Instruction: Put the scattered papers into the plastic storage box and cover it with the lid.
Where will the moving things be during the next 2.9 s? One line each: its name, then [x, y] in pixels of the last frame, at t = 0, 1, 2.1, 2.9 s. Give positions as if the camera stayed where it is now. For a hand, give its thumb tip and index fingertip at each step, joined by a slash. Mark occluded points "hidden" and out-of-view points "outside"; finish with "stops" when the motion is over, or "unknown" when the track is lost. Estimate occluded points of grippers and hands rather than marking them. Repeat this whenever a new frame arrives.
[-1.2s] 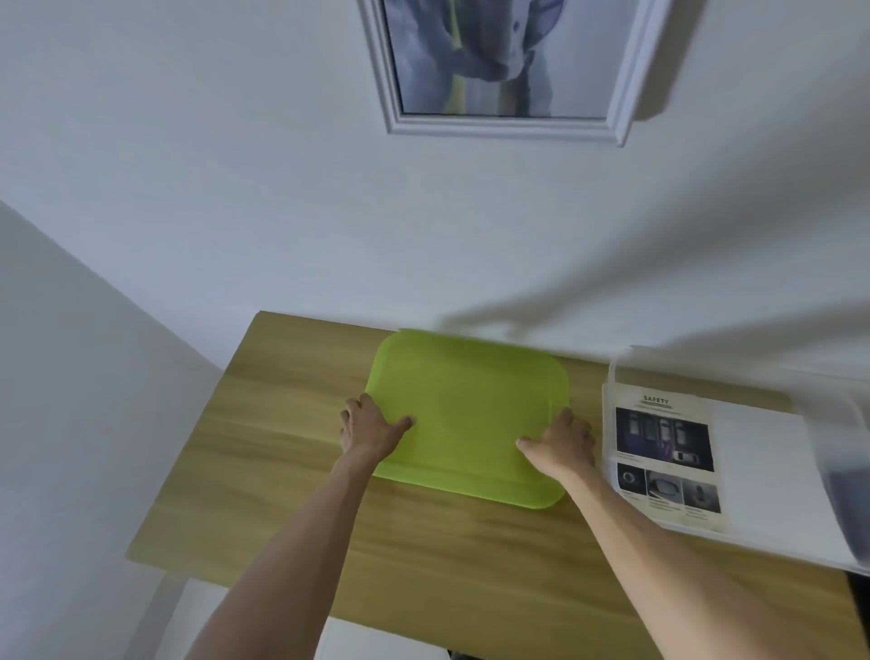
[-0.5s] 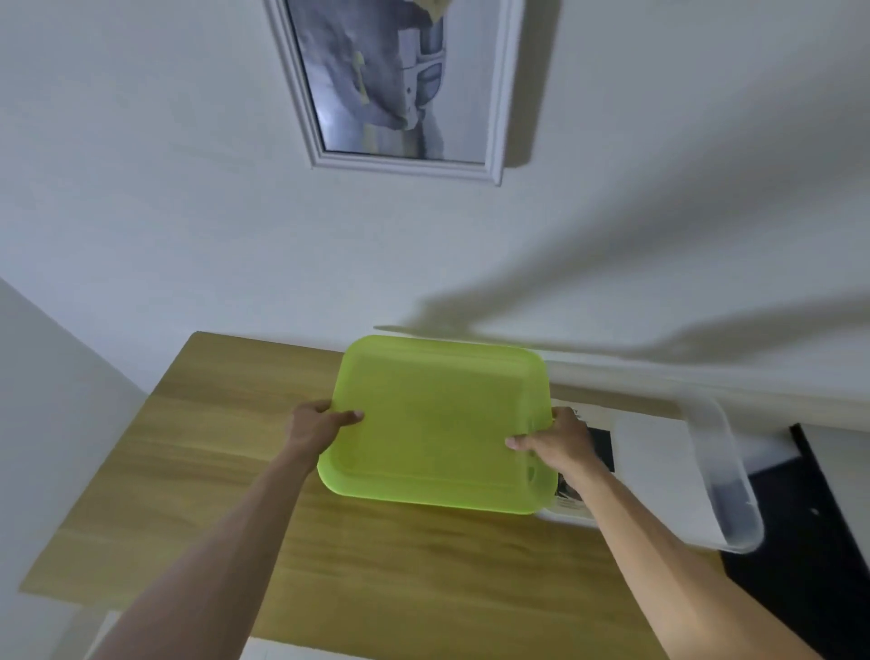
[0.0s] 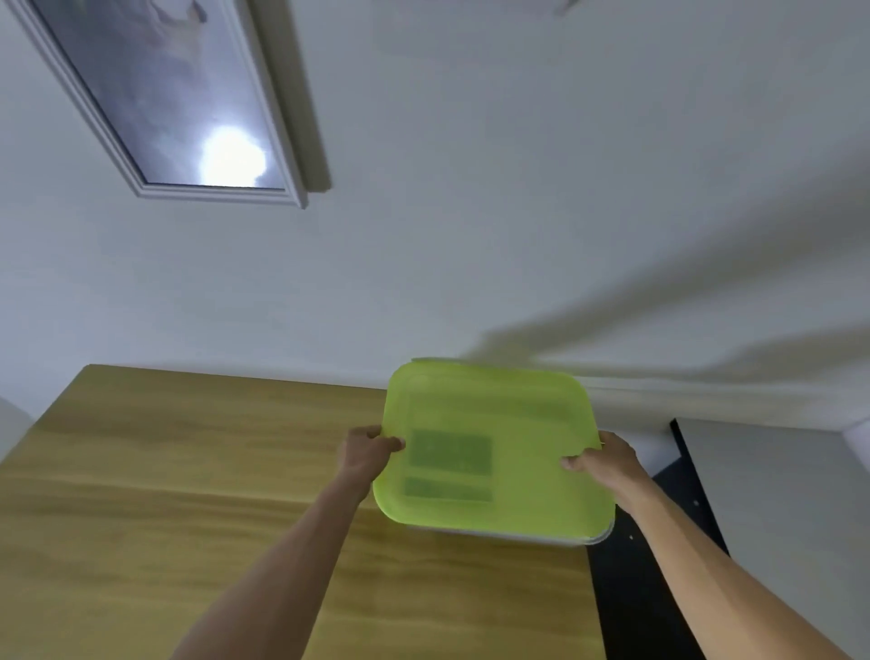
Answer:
left hand: [407, 448]/[402, 439] [399, 460]/[376, 450] [445, 449]/[416, 413] [443, 444]/[415, 409]
right hand: [560, 469]/[569, 454] [560, 476]/[587, 459] [528, 449]/[536, 420] [524, 451]/[535, 418]

